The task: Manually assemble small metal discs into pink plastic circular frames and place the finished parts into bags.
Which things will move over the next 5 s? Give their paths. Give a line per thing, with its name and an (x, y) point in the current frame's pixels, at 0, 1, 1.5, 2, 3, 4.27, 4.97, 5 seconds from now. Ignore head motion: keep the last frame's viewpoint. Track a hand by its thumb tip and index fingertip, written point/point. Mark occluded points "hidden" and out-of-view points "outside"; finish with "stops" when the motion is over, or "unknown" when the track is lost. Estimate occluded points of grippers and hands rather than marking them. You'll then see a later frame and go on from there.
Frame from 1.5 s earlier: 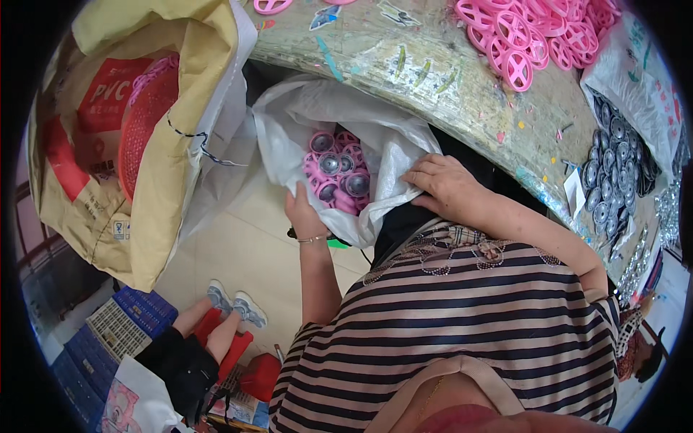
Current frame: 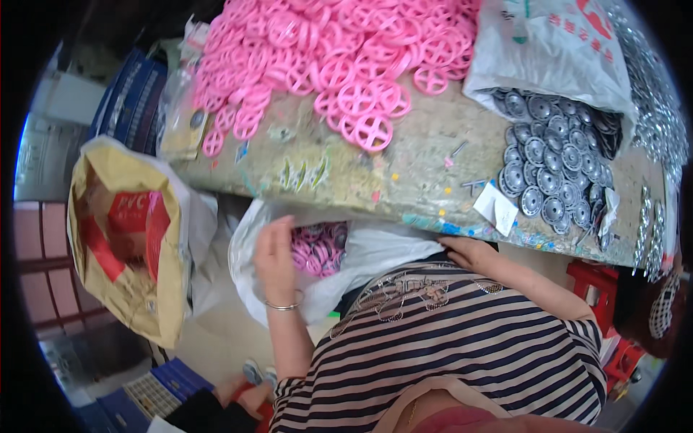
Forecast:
white woven sack: (314, 260) (292, 258) stops
round metal disc: hidden hidden hidden hidden hidden (487, 120) (462, 150) (451, 165)
left hand: (282, 230)/(285, 224) (334, 165)/(338, 161) (344, 161)/(344, 157) (351, 158)/(339, 141) (372, 192)/(363, 180) (406, 179)/(415, 166) (413, 185)/(417, 172) (415, 185)/(418, 172)
right hand: (449, 256)/(440, 239) outside outside (448, 20)/(447, 15) (442, 79)/(444, 61) (483, 132)/(485, 114) (482, 144)/(475, 131) (468, 158)/(462, 140)

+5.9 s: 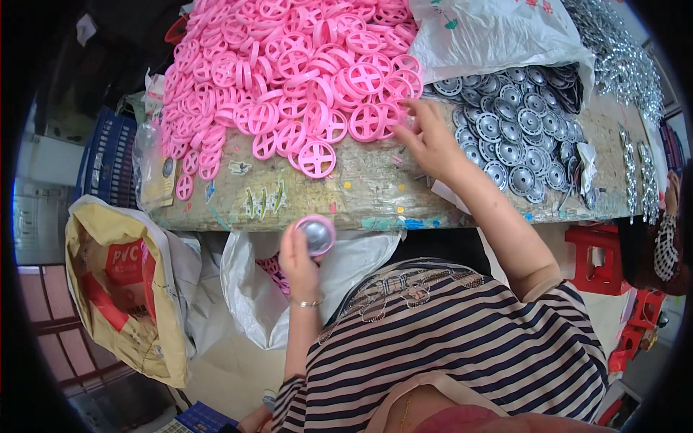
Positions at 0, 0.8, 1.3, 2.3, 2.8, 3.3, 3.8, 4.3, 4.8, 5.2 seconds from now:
pink plastic wheel frame: (367, 122) (373, 183) (368, 192) (366, 187) (385, 192) (369, 220) hidden hidden hidden hidden
round metal disc: hidden hidden hidden (364, 186) (383, 193) (370, 222) hidden hidden hidden hidden
pink plastic wheel frame: hidden (400, 114) (400, 114) (400, 114) (400, 114) (400, 114) (417, 110) (374, 180) (380, 182) (381, 191)
left hand: (303, 232)/(303, 221) (363, 181)/(359, 163) (360, 190)/(363, 178) (347, 186)/(362, 178) (370, 193)/(377, 179) (355, 215)/(354, 207) (287, 247)/(281, 238) (365, 182)/(370, 169) (372, 188)/(375, 177) (381, 196)/(373, 173)
right hand: (393, 133)/(401, 111) (406, 159)/(409, 149) (454, 84)/(457, 60) (386, 204)/(369, 186) (382, 183)/(380, 177) (379, 206)/(377, 194) (412, 111)/(417, 109) (464, 87)/(467, 78) (444, 65)/(460, 50) (464, 73)/(473, 64)

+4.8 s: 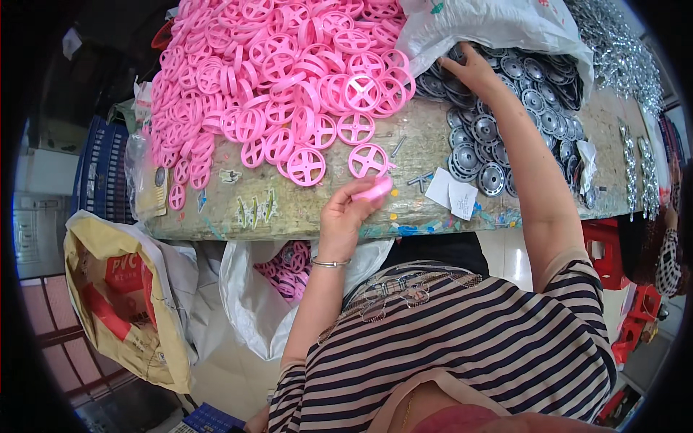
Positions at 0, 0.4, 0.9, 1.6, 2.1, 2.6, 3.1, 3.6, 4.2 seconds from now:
pink plastic wheel frame: (374, 189) (375, 199) (357, 188) (367, 200) (352, 202) (294, 252) hidden hidden hidden
round metal disc: hidden (467, 72) (379, 178) (370, 197) (355, 199) (294, 251) hidden hidden hidden
pink plastic wheel frame: (368, 161) (368, 161) (368, 161) (368, 161) (368, 161) (367, 163) (371, 171) (371, 186) (372, 185)
left hand: (366, 195)/(369, 183) (376, 202)/(367, 178) (353, 188)/(355, 172) (376, 209)/(362, 174) (361, 210)/(348, 181) (290, 255)/(287, 240) (333, 206)/(334, 186) (356, 186)/(364, 172) (369, 192)/(367, 167)
right hand: (440, 62)/(457, 46) (462, 71)/(471, 61) (386, 179)/(378, 157) (374, 197)/(373, 187) (366, 214)/(363, 195) (368, 187)/(368, 147) (372, 192)/(369, 152) (454, 87)/(459, 77) (387, 182)/(377, 159)

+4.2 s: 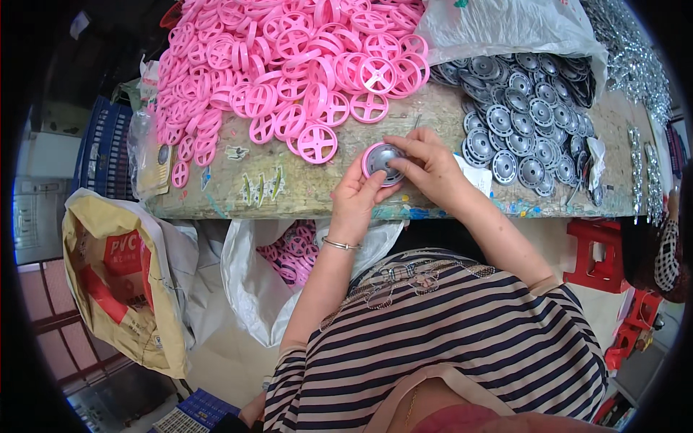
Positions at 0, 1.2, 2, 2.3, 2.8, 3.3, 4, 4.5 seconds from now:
pink plastic wheel frame: hidden hidden (389, 161) (388, 161) (386, 164) (393, 168) (313, 224) hidden
round metal disc: hidden hidden hidden (468, 66) (387, 163) (393, 168) (314, 224) hidden
pink plastic wheel frame: hidden hidden (390, 115) (390, 115) (390, 115) (390, 115) (388, 115) (372, 161)
left hand: (379, 172)/(377, 146) (302, 216)/(297, 203) (375, 162)/(387, 153) (371, 163)/(386, 154) (385, 172)/(388, 150) (386, 174)/(389, 155) (299, 219)/(304, 207) (340, 184)/(339, 163)
right hand: (398, 162)/(389, 138) (414, 76)/(427, 61) (475, 85)/(479, 74) (474, 89)/(466, 72) (408, 176)/(396, 145) (402, 172)/(399, 158) (389, 138)/(398, 95) (379, 179)/(375, 130)

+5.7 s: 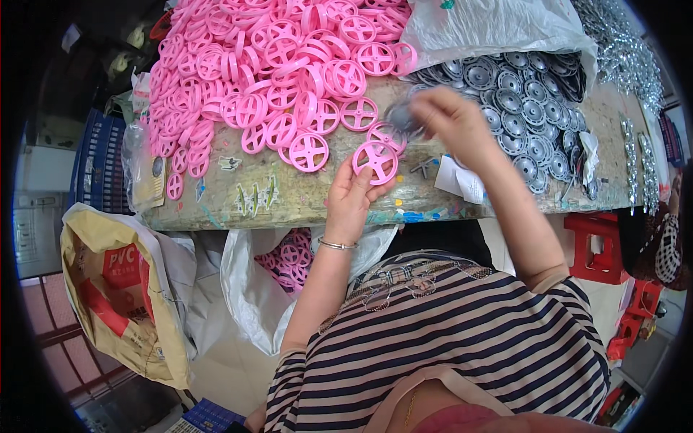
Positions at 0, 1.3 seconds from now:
pink plastic wheel frame: (375, 162) (295, 235)
round metal disc: (404, 117) (295, 236)
left hand: (367, 167)/(371, 149) (306, 245)/(284, 222)
right hand: (414, 112)/(411, 104) (389, 157)/(397, 118)

